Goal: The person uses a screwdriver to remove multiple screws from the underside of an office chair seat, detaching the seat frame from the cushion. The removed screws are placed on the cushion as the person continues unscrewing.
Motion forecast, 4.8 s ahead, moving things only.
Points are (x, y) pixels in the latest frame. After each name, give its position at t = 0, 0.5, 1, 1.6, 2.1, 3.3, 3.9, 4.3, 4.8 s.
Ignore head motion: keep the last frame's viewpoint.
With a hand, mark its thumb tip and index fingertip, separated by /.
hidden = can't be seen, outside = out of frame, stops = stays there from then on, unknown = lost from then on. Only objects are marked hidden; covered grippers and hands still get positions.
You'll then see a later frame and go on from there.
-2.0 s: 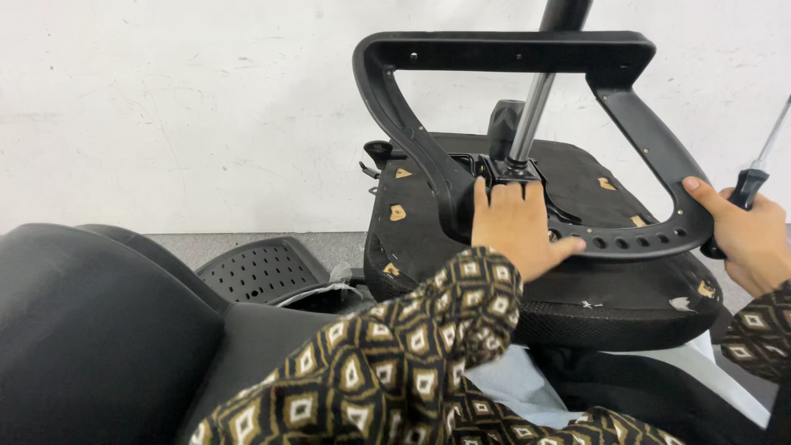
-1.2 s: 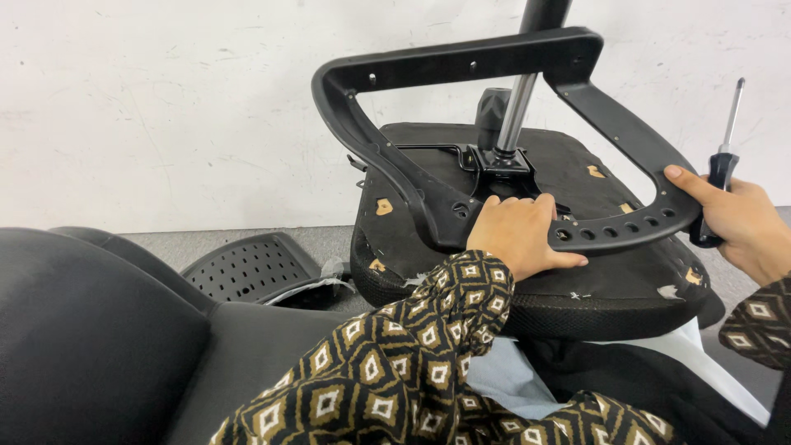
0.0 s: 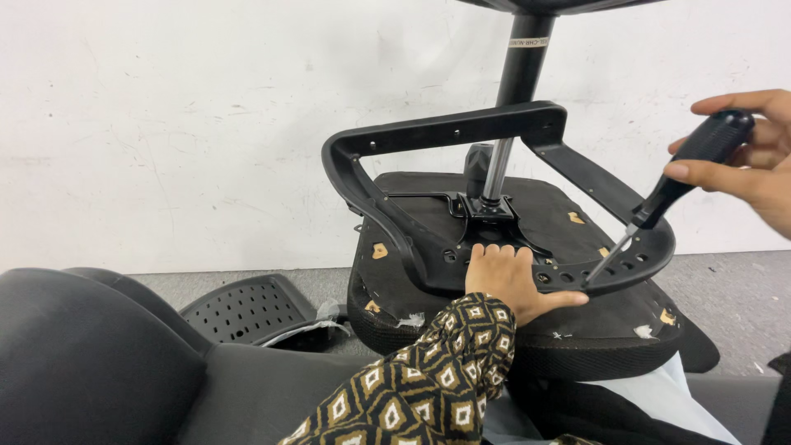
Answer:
black-handled screwdriver: (661, 200) (639, 200) (624, 204) (631, 207) (636, 198) (617, 203) (630, 208) (624, 205) (619, 209)
left hand: (581, 305)/(511, 288) (607, 288)/(541, 291) (607, 290)/(543, 296) (606, 291)/(541, 293) (606, 291)/(552, 274) (603, 289)/(565, 269) (604, 290)/(556, 266) stops
right hand: (682, 169)/(707, 118) (648, 183)/(674, 126) (633, 188)/(653, 132) (642, 149)/(639, 158) (639, 161)/(665, 152) (612, 175)/(632, 163) (647, 196)/(634, 163) (625, 202)/(617, 176) (617, 195)/(633, 185)

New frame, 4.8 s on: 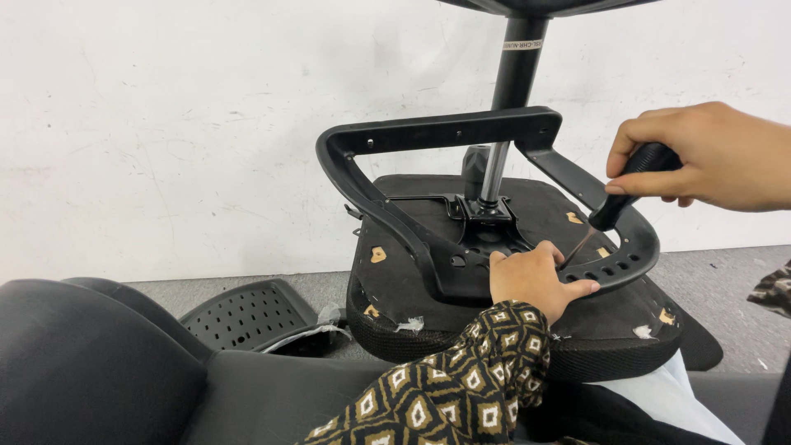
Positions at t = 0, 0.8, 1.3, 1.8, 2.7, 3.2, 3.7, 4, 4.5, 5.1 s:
right hand: (611, 192)/(627, 182) (621, 196)/(632, 192) (607, 222)/(606, 166) (617, 221)/(590, 189) (627, 180)/(650, 185) (620, 185)/(653, 174) (621, 187)/(646, 171) (625, 224)/(610, 192) (615, 222)/(596, 191) (626, 212)/(596, 180)

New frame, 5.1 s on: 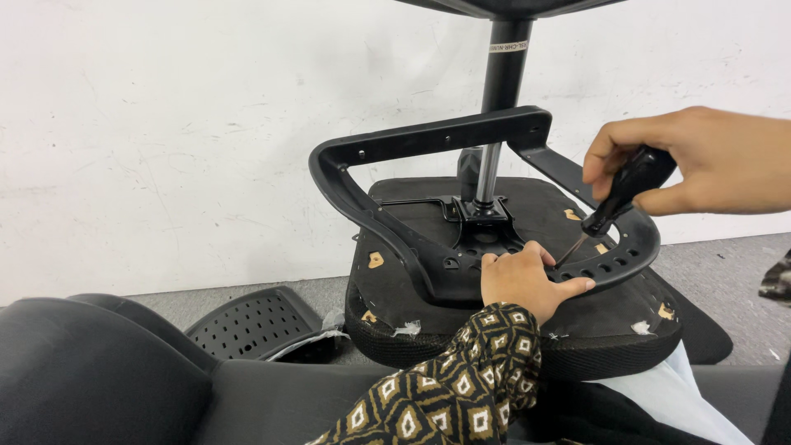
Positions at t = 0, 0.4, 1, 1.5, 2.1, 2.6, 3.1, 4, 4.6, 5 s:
right hand: (617, 207)/(586, 177) (614, 157)/(626, 158) (605, 185)/(610, 174) (609, 190)/(622, 176) (621, 178)/(638, 176) (603, 203)/(630, 152) (607, 206)/(610, 163) (619, 211)/(607, 176) (609, 186)/(624, 162) (599, 145)/(590, 138)

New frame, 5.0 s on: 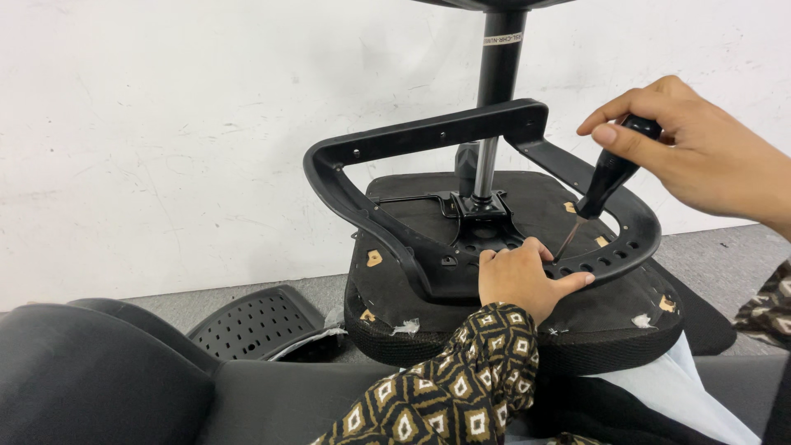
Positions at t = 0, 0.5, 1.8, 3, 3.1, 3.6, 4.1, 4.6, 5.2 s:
right hand: (595, 137)/(587, 130) (632, 146)/(651, 112) (644, 134)/(627, 113) (616, 146)/(634, 127) (628, 145)/(640, 124) (630, 139)/(630, 123) (620, 150)/(636, 125) (621, 152)/(640, 124) (628, 148)/(632, 124)

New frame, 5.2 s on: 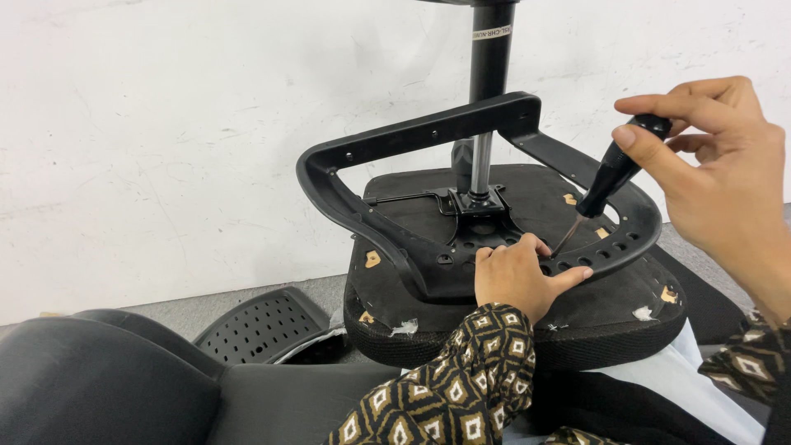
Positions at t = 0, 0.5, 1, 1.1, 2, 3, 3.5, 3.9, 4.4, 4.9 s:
right hand: (623, 138)/(626, 112) (612, 138)/(644, 110) (629, 130)/(638, 107) (625, 136)/(651, 113) (648, 128)/(636, 103) (644, 130)/(637, 105) (655, 126)/(645, 101) (633, 128)/(636, 108) (630, 134)/(653, 114) (629, 133)/(649, 117)

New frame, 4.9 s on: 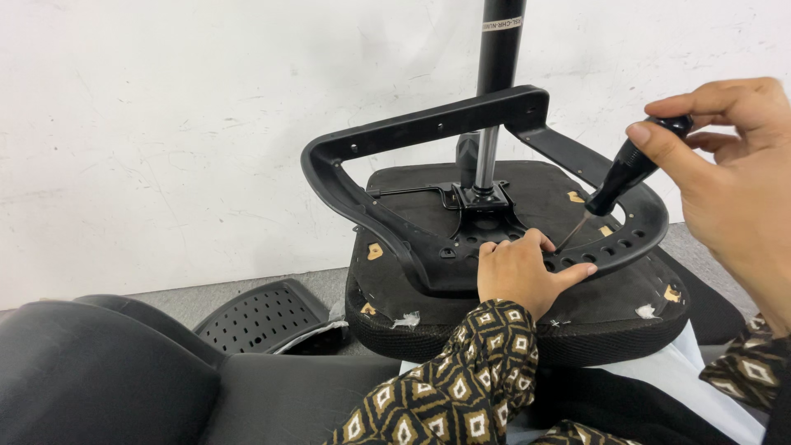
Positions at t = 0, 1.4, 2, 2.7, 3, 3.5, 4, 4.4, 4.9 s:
black-handled screwdriver: (614, 183) (609, 183) (608, 184) (608, 180) (616, 183) (612, 181) (606, 180) (666, 169) (635, 180)
left hand: (596, 274)/(545, 258) (596, 273)/(544, 258) (598, 272)/(546, 257) (597, 272)/(545, 257) (597, 272)/(546, 258) (594, 271)/(544, 256) (597, 273)/(546, 256) (597, 273)/(550, 254) (599, 271)/(564, 250)
right hand: (642, 129)/(663, 113) (628, 140)/(640, 119) (619, 141)/(640, 119) (648, 132)/(648, 109) (619, 146)/(634, 119) (611, 140)/(624, 99) (607, 158)/(612, 137) (709, 109)/(697, 113) (650, 142)/(664, 128)

